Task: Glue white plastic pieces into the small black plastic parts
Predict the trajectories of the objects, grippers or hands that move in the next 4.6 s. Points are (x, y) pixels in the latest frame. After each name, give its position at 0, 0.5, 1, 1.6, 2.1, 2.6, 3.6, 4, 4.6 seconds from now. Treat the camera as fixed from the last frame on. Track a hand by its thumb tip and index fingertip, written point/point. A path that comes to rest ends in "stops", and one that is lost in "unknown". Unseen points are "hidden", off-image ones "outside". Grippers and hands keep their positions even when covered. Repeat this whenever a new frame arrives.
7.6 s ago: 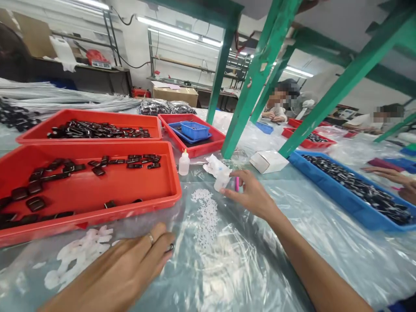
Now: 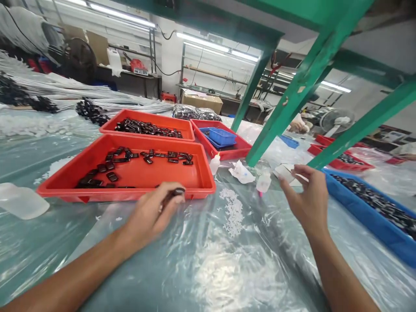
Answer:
small black plastic part: (177, 192) (175, 193) (174, 194) (165, 178) (181, 195) (195, 221) (178, 228) (183, 227) (191, 226)
translucent glue bottle: (263, 181) (263, 181) (244, 177) (241, 179) stops
small white plastic piece: hidden hidden hidden hidden (194, 236) (204, 218) hidden hidden hidden
right hand: (273, 176)/(286, 167) (251, 177)/(257, 172) (239, 177)/(241, 172) (170, 223)/(164, 225) (196, 231)/(190, 235) (204, 226)/(206, 223) (226, 207)/(225, 208) (222, 207)/(218, 215) (204, 224)/(206, 228)

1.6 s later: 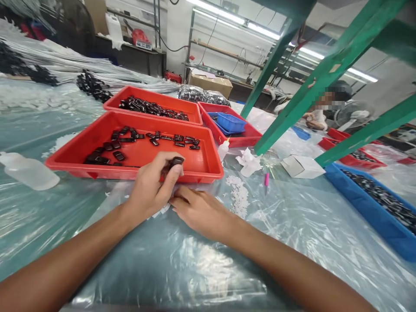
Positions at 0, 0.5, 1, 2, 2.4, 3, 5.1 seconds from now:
small black plastic part: (176, 161) (192, 179) (205, 205) (186, 211) (192, 210) (200, 210) hidden
small white plastic piece: hidden (203, 219) (215, 203) hidden hidden hidden hidden
left hand: (177, 167)/(181, 163) (193, 181)/(197, 181) (210, 209)/(214, 206) (197, 214)/(181, 228) (204, 204)/(196, 216) (205, 211)/(206, 212) unknown
right hand: (178, 206)/(172, 207) (205, 215)/(199, 218) (215, 211)/(218, 209) (234, 194)/(232, 196) (229, 194)/(225, 202) (214, 209)/(215, 213) (216, 221)/(212, 228)

